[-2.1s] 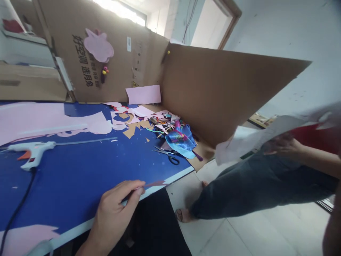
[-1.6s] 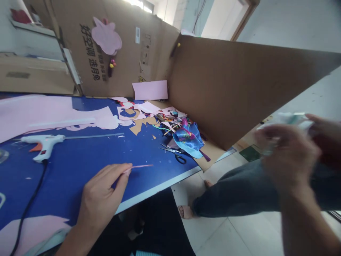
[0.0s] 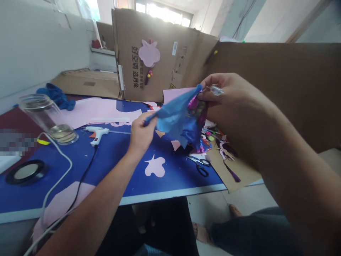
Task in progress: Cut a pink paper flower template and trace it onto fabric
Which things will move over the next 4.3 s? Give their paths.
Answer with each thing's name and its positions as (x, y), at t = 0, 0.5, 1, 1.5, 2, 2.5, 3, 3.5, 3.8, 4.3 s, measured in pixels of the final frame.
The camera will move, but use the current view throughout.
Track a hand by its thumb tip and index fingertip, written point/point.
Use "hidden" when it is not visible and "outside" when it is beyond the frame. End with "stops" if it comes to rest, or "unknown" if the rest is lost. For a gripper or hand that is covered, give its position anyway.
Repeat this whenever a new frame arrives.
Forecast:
blue floral satin fabric: (182, 117) (155, 141) (156, 137) (160, 138) (157, 137) (166, 136) (159, 136) (158, 137) (158, 137) (163, 134)
green and clear pen: (213, 90) (181, 138) (190, 130) (166, 169) (187, 140) (212, 113) (204, 136) (211, 150) stops
left hand: (157, 116)/(158, 116) (133, 125)/(134, 128) (132, 129)/(130, 130) (132, 132)/(130, 131) (133, 132)/(131, 130) (131, 136)/(132, 135) (127, 152)/(124, 145) (136, 154)/(131, 151) (134, 150)/(134, 148) (140, 145)/(139, 137)
right hand: (194, 96)/(196, 90) (175, 143)/(175, 137) (187, 134)/(185, 132) (160, 176)/(160, 176) (185, 146)/(182, 143) (205, 117)/(204, 115) (206, 137)/(203, 133) (219, 151)/(211, 147) (188, 159)/(185, 152) (159, 177)/(155, 173)

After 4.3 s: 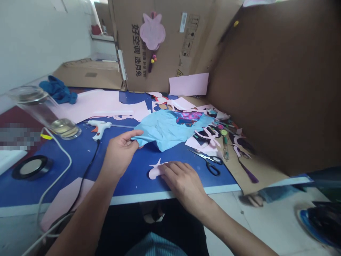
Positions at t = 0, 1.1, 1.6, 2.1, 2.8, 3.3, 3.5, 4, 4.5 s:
pink paper flower template: (158, 171) (190, 143) stops
blue floral satin fabric: (168, 128) (132, 94) (127, 102) (131, 100) (130, 104) (139, 141) (144, 149) (141, 150) (147, 135)
right hand: (164, 175)/(159, 170) (186, 108)/(184, 108) (185, 102)/(187, 101) (186, 90)/(190, 89) (186, 90)/(189, 90) (191, 129)/(186, 127) (193, 136)/(184, 134) (186, 135)/(178, 133) (196, 132)/(191, 125)

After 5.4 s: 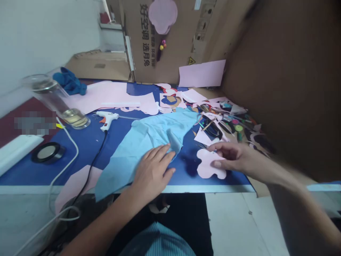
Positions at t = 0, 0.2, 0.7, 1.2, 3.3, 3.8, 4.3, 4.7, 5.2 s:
pink paper flower template: (211, 164) (206, 164) (205, 164) (204, 164) (204, 164) (204, 164) (204, 164) (203, 162) (203, 160)
blue floral satin fabric: (149, 144) (147, 143) (148, 139) (153, 116) (114, 108) (138, 88) (142, 104) (156, 120) (154, 120)
left hand: (170, 166)/(174, 153) (161, 170)/(159, 155) (150, 157)/(155, 157) (145, 120)/(141, 116) unknown
right hand: (210, 161)/(206, 154) (203, 157)/(203, 151) (180, 148)/(172, 142) (179, 98)/(173, 96) (169, 138)/(167, 140) (200, 83)/(202, 85) (193, 123)/(191, 126) (181, 155)/(174, 156) (214, 168)/(209, 163)

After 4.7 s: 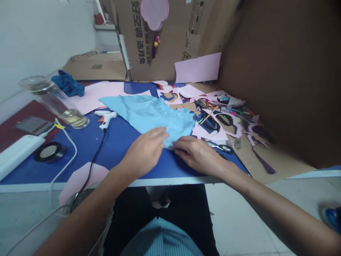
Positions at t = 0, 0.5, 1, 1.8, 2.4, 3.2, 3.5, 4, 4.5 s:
pink paper flower template: (200, 154) (200, 152) (200, 149) (200, 151) (200, 151) (186, 177) (180, 176) (219, 150) (184, 139)
curved pink paper scrap strip: hidden (201, 138) (204, 143) (201, 141) (203, 142) (190, 154) (167, 190) (183, 179) (183, 179)
left hand: (157, 143)/(166, 136) (170, 160)/(173, 151) (170, 161)/(173, 153) (169, 162)/(172, 154) (169, 162)/(172, 155) (180, 163)/(180, 153) (178, 165)/(173, 163) (170, 163)/(175, 154) (168, 169)/(171, 160)
right hand: (179, 149)/(173, 150) (212, 160)/(207, 155) (203, 161)/(202, 164) (205, 165)/(198, 163) (211, 168)/(199, 164) (197, 177)/(194, 180) (203, 167)/(189, 169) (226, 153)/(228, 153) (195, 146)/(189, 145)

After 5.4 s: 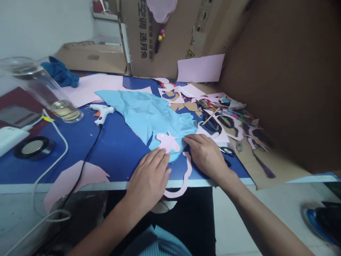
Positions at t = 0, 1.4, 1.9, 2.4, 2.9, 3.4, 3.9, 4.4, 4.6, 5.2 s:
curved pink paper scrap strip: (186, 182) (186, 182) (185, 184) (199, 150) hidden hidden hidden hidden hidden hidden
left hand: (168, 168)/(171, 155) (172, 162)/(172, 147) (171, 161)/(172, 147) (172, 161)/(172, 147) (172, 161)/(172, 148) (172, 162)/(172, 149) (161, 170)/(164, 155) (164, 145)/(171, 149) (164, 147)/(171, 150) (161, 149)/(172, 149)
right hand: (190, 146)/(182, 141) (193, 146)/(183, 140) (189, 154)/(187, 150) (212, 130)/(212, 135) (190, 135)/(177, 128) (179, 144)/(167, 138) (182, 142)/(168, 138) (180, 142)/(168, 138) (180, 142)/(168, 138) (193, 136)/(178, 132)

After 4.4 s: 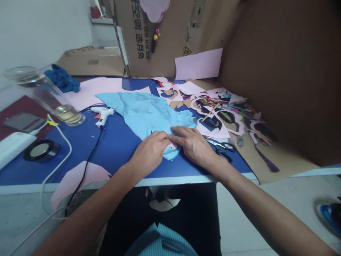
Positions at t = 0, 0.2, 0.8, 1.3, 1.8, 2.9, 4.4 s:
left hand: (163, 143)/(171, 146) (164, 145)/(171, 147) (161, 147)/(171, 147) (161, 148)/(171, 147) (160, 147)/(170, 146) (160, 146)/(171, 146) (158, 149)/(171, 148)
right hand: (179, 140)/(167, 136) (179, 140)/(167, 136) (192, 133)/(177, 129) (188, 136)/(174, 134) (184, 138)/(170, 135) (257, 131)/(252, 129) unknown

